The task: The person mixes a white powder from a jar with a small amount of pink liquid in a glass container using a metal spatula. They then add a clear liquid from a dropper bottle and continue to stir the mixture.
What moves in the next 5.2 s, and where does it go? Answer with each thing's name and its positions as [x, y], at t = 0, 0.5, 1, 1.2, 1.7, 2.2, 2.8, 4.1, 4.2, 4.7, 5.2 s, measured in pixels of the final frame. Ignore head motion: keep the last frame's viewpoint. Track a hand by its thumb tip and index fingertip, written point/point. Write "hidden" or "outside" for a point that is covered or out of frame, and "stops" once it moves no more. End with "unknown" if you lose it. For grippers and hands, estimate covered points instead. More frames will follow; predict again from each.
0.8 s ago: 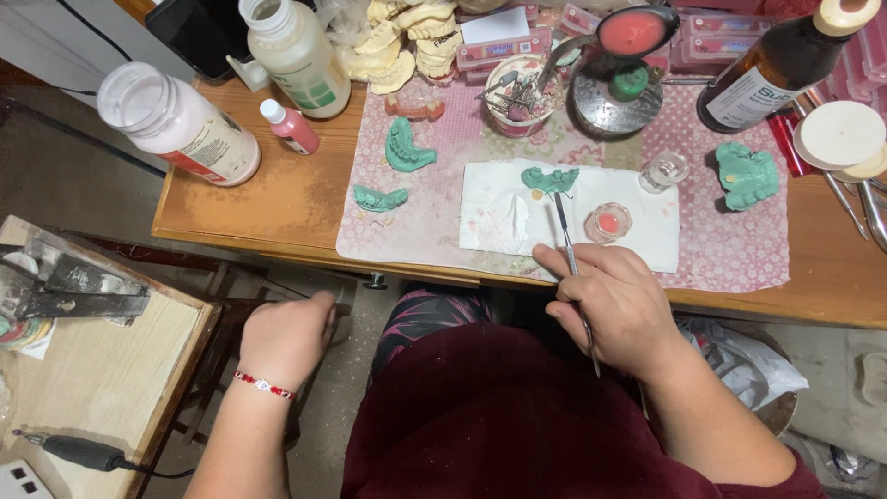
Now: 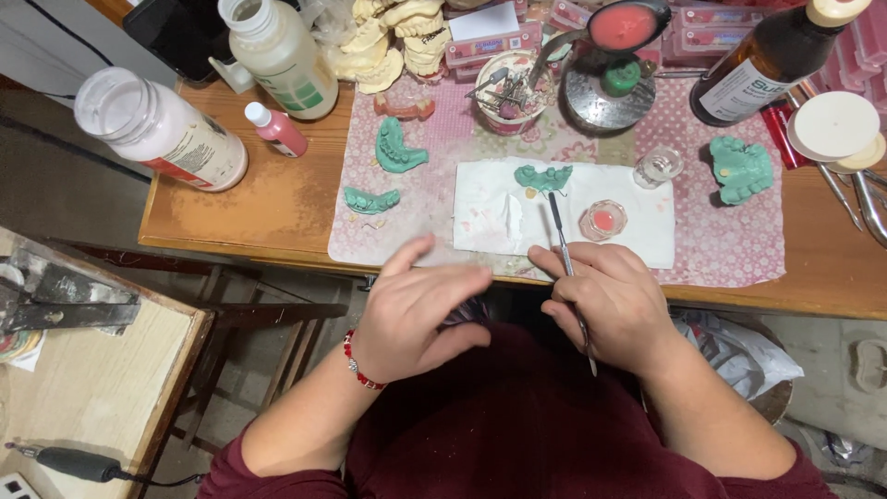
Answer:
metal spatula: [572, 281] [574, 282] [590, 282] [620, 284] [669, 302] [742, 295] [779, 240] [707, 279] [706, 278] [727, 284] [735, 285]
left hand: [494, 342]/[489, 276] [523, 407]/[540, 334] [535, 385]/[526, 308] [532, 424]/[543, 359] [546, 439]/[560, 364] [568, 388]/[570, 370] [484, 310]/[446, 335] [608, 239]/[606, 208] stops
right hand: [543, 305]/[563, 299] [550, 303]/[566, 294] [564, 306]/[573, 295] [594, 311]/[603, 306] [665, 348]/[656, 332] [737, 335]/[722, 317] [772, 234]/[723, 219] [666, 263]/[643, 245] [667, 260]/[641, 246] [697, 280]/[665, 257] [717, 286]/[681, 262]

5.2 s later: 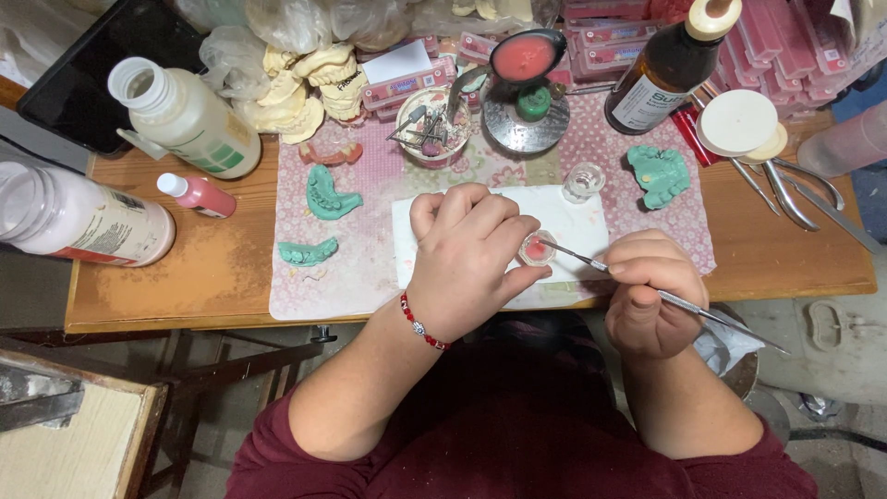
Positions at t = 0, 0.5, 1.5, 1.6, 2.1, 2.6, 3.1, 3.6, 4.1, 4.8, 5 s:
metal spatula: [661, 294] [659, 296] [647, 296] [650, 296] [637, 299] [635, 306] [648, 314] [668, 299] [643, 298] [642, 305] [640, 308]
right hand: [643, 298]/[613, 275] [638, 300]/[610, 275] [616, 295]/[589, 273] [619, 296]/[591, 271] [599, 301]/[576, 273] [591, 304]/[569, 277] [604, 316]/[590, 282] [650, 302]/[619, 273] [615, 297]/[596, 280] [606, 307]/[588, 281] [603, 309]/[585, 282]

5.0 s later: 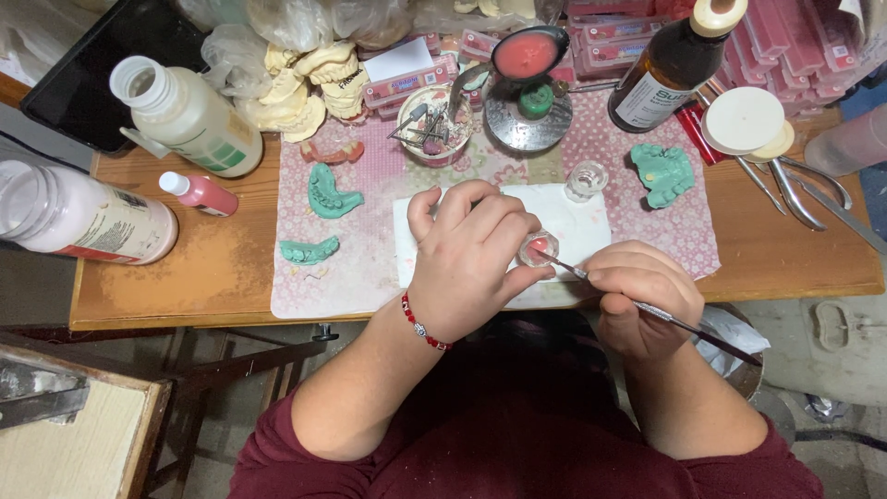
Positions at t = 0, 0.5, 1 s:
left hand: [555, 260]/[531, 232] [549, 244]/[525, 232] [555, 250]/[524, 230]
right hand: [607, 307]/[589, 280] [591, 297]/[594, 278] [627, 307]/[614, 279]

